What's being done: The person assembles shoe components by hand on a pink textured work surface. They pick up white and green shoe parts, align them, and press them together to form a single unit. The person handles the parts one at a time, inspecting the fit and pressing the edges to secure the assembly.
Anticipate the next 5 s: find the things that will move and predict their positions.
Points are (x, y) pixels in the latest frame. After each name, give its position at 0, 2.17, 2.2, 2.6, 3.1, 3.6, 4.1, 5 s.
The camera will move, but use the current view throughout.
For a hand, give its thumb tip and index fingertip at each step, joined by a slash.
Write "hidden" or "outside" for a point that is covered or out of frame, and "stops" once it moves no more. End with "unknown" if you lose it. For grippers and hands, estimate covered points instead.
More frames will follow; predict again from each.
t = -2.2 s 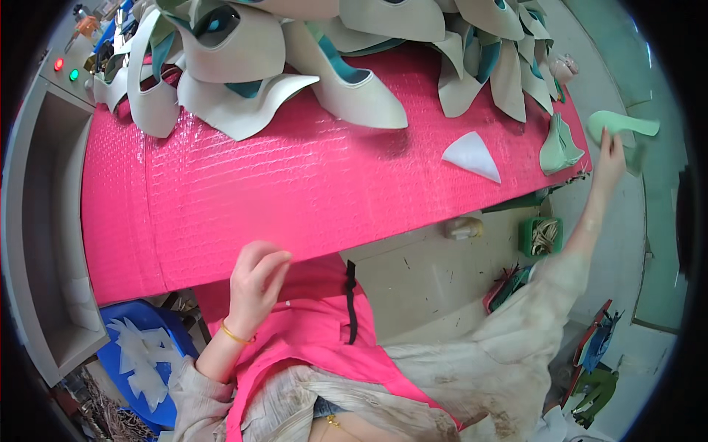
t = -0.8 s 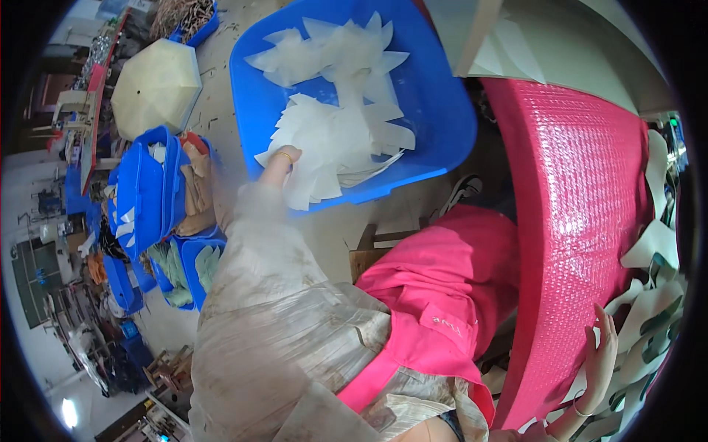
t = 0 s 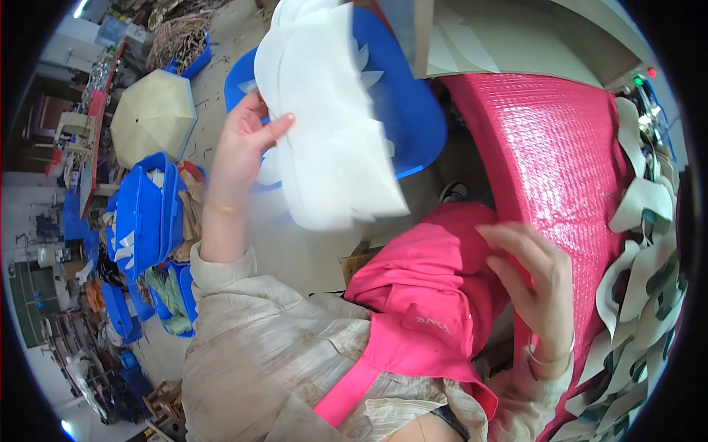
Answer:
stack of white stiffener sheets: (326, 119) (557, 160) (557, 160) (557, 160) (557, 160) (553, 190) (551, 216) (561, 195)
curved white stiffener sheet: hidden (483, 35) (484, 36) (493, 23) (484, 33) (495, 29) stops
curved white stiffener sheet: hidden hidden hidden hidden hidden (560, 189) (600, 193) (547, 62)
left hand: (294, 116)/(291, 94) (482, 190)/(482, 188) (483, 182)/(485, 179) (460, 25)/(452, 5) (455, 25)/(458, 14) (512, 245)/(513, 246) (509, 231)/(496, 227) (551, 95)/(553, 99)
right hand: (495, 263)/(490, 234) (508, 58)/(507, 55) (505, 58)/(505, 55) (508, 13)/(505, 13) (497, 43)/(500, 36) (538, 269)/(545, 237) (626, 194)/(621, 184) (539, 36)/(540, 46)

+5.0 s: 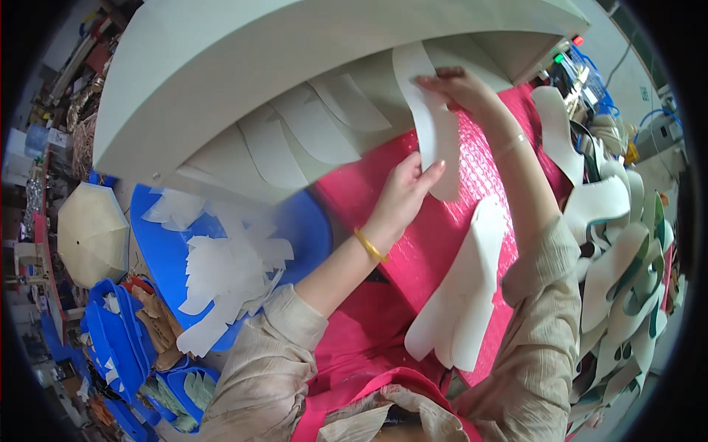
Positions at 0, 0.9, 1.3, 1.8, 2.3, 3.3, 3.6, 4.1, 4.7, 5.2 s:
stack of white stiffener sheets: (465, 293) (464, 288) (462, 294) (465, 301) (485, 270) stops
curved white stiffener sheet: (429, 116) (392, 84) stops
curved white stiffener sheet: hidden hidden hidden hidden (480, 309) (490, 329) (508, 308) (553, 187) (427, 94) (428, 86)
curved white stiffener sheet: hidden hidden hidden hidden hidden (462, 297) (484, 339) (439, 268) (360, 252) (438, 120)
left hand: (441, 163)/(446, 164) (415, 340)/(412, 337) (448, 249)/(449, 226) (472, 238)/(481, 225) (497, 262)/(494, 254) (490, 298)/(493, 276) (488, 342)/(495, 330) (442, 312)/(452, 311) (372, 277)/(379, 262) (455, 170)/(458, 163)
right hand: (418, 73)/(425, 81) (468, 141)/(468, 138) (476, 244)/(483, 210) (494, 246)/(499, 237) (505, 286)/(505, 290) (491, 289)/(499, 262) (534, 269)/(531, 259) (562, 167)/(560, 149) (389, 40)/(394, 23) (448, 129)/(446, 132)

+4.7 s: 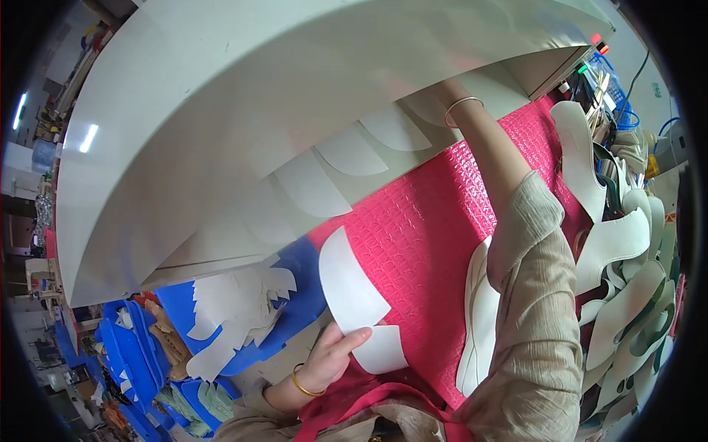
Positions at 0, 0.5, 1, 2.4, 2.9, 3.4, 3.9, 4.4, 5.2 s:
stack of white stiffener sheets: (478, 320) (478, 320) (478, 320) (478, 320) (497, 321) (476, 314) (476, 314) (476, 314) (229, 285)
curved white stiffener sheet: (431, 108) (415, 93) (394, 75) stops
curved white stiffener sheet: (356, 298) (438, 170) (467, 95) (451, 76) stops
curved white stiffener sheet: hidden hidden hidden (499, 340) (549, 420) (532, 364) (474, 64) (485, 72) (485, 72)
left hand: (365, 332)/(374, 314) (456, 228)/(462, 212) (420, 320)/(436, 309) (468, 258)/(474, 220) (482, 310)/(488, 292) (535, 327)/(540, 317) (470, 113)/(455, 89) (465, 279)/(471, 250) (190, 271)/(194, 264)
right hand: (386, 50)/(390, 30) (450, 177)/(449, 177) (428, 41)/(430, 33) (495, 279)/(495, 259) outside/(595, 441) (552, 325)/(555, 276) (492, 75)/(489, 64) (535, 148)/(539, 129) (511, 389)/(515, 370)

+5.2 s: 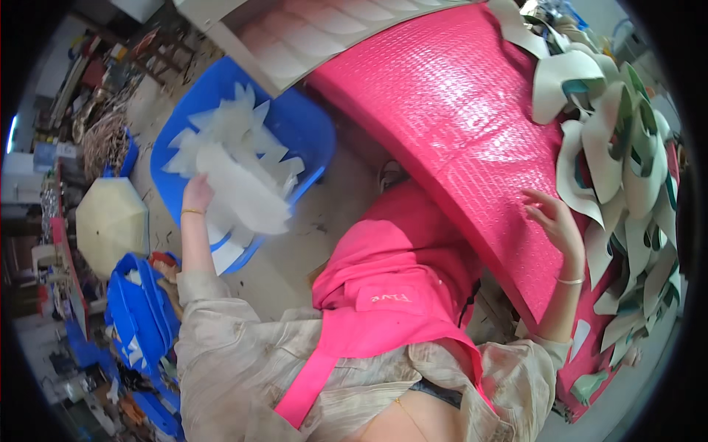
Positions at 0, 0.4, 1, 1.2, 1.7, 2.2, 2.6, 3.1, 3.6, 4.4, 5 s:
stack of white stiffener sheets: (241, 193) (257, 199) hidden hidden hidden hidden hidden hidden hidden hidden hidden
white shoe upper with teal and green lining: (642, 171) (642, 171) (650, 154) (669, 217) (528, 230) (490, 196) (506, 224) (472, 238) (468, 243) (475, 237) (471, 230)
triangular white toe piece: hidden (582, 336) (582, 336) (582, 336) (582, 336) (577, 335) (585, 305) (515, 225) (493, 202) (500, 197) (493, 195)
left hand: (205, 176)/(210, 171) (252, 141)/(253, 131) (616, 109)/(629, 98) (600, 105)/(620, 100) (567, 203)/(556, 210) (523, 168)/(519, 158) (534, 209)/(539, 200) (478, 210)/(487, 198) (479, 190)/(469, 193) (454, 213)/(483, 198) (440, 209)/(467, 195)
right hand: (526, 209)/(523, 190) (551, 198)/(549, 187) (661, 150)/(661, 153) unknown

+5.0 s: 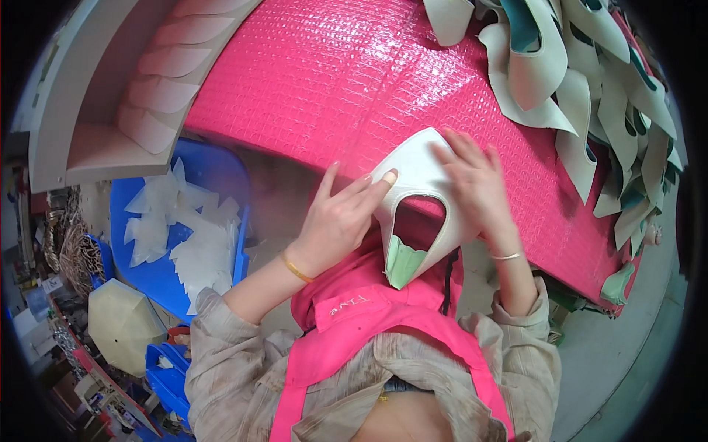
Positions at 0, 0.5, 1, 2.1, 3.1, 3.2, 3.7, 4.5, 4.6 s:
curved white stiffener sheet: (161, 95) (161, 95) (154, 95) (315, 58) (504, 72) (491, 71) (471, 72) (494, 13) (492, 11)
white shoe upper with teal and green lining: (420, 199) (414, 133) (375, 84) (341, 222) (424, 29) (414, 23) (404, 30) (450, 50) (448, 47)
triangular white toe piece: (423, 162) (419, 82) (356, 44) hidden hidden hidden hidden hidden hidden
left hand: (365, 206)/(389, 178) (404, 110)/(409, 91) (201, 90)/(194, 78) unknown
right hand: (448, 172)/(442, 144) (460, 93)/(456, 65) (422, 52)/(409, 32) (372, 200)/(343, 79) (516, 90)/(546, 41) (500, 80)/(540, 24) (482, 77)/(526, 20) (443, 60)/(475, 44) (435, 62)/(453, 62)

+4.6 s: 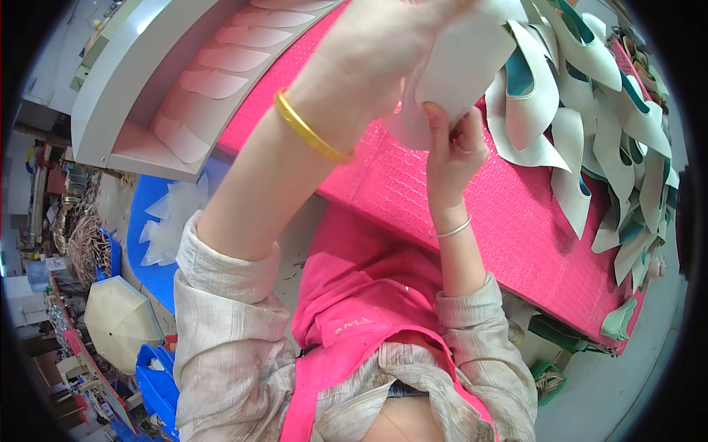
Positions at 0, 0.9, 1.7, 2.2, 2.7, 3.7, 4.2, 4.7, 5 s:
curved white stiffener sheet: (465, 61) (440, 157) (439, 171) (398, 111) (404, 105) (424, 139) (419, 97) hidden hidden
white shoe upper with teal and green lining: (431, 94) (424, 126) (435, 134) (394, 101) (396, 95) (388, 119) (409, 109) (354, 101) (388, 120)
triangular white toe piece: hidden (418, 74) (422, 80) hidden hidden (328, 95) hidden hidden hidden
left hand: outside/(482, 25) (416, 201)/(419, 193) (421, 218)/(421, 189) (371, 87)/(393, 93) (363, 91)/(390, 104) (428, 193)/(431, 187) (372, 135)/(374, 121) (315, 100)/(279, 96) (323, 103)/(361, 102)
right hand: (426, 107)/(441, 107) (452, 106)/(461, 103) (450, 127)/(453, 116) (414, 136)/(405, 125) (399, 149)/(389, 144) (464, 109)/(439, 132) (393, 132)/(395, 124) (416, 69)/(435, 53) (415, 74)/(397, 90)

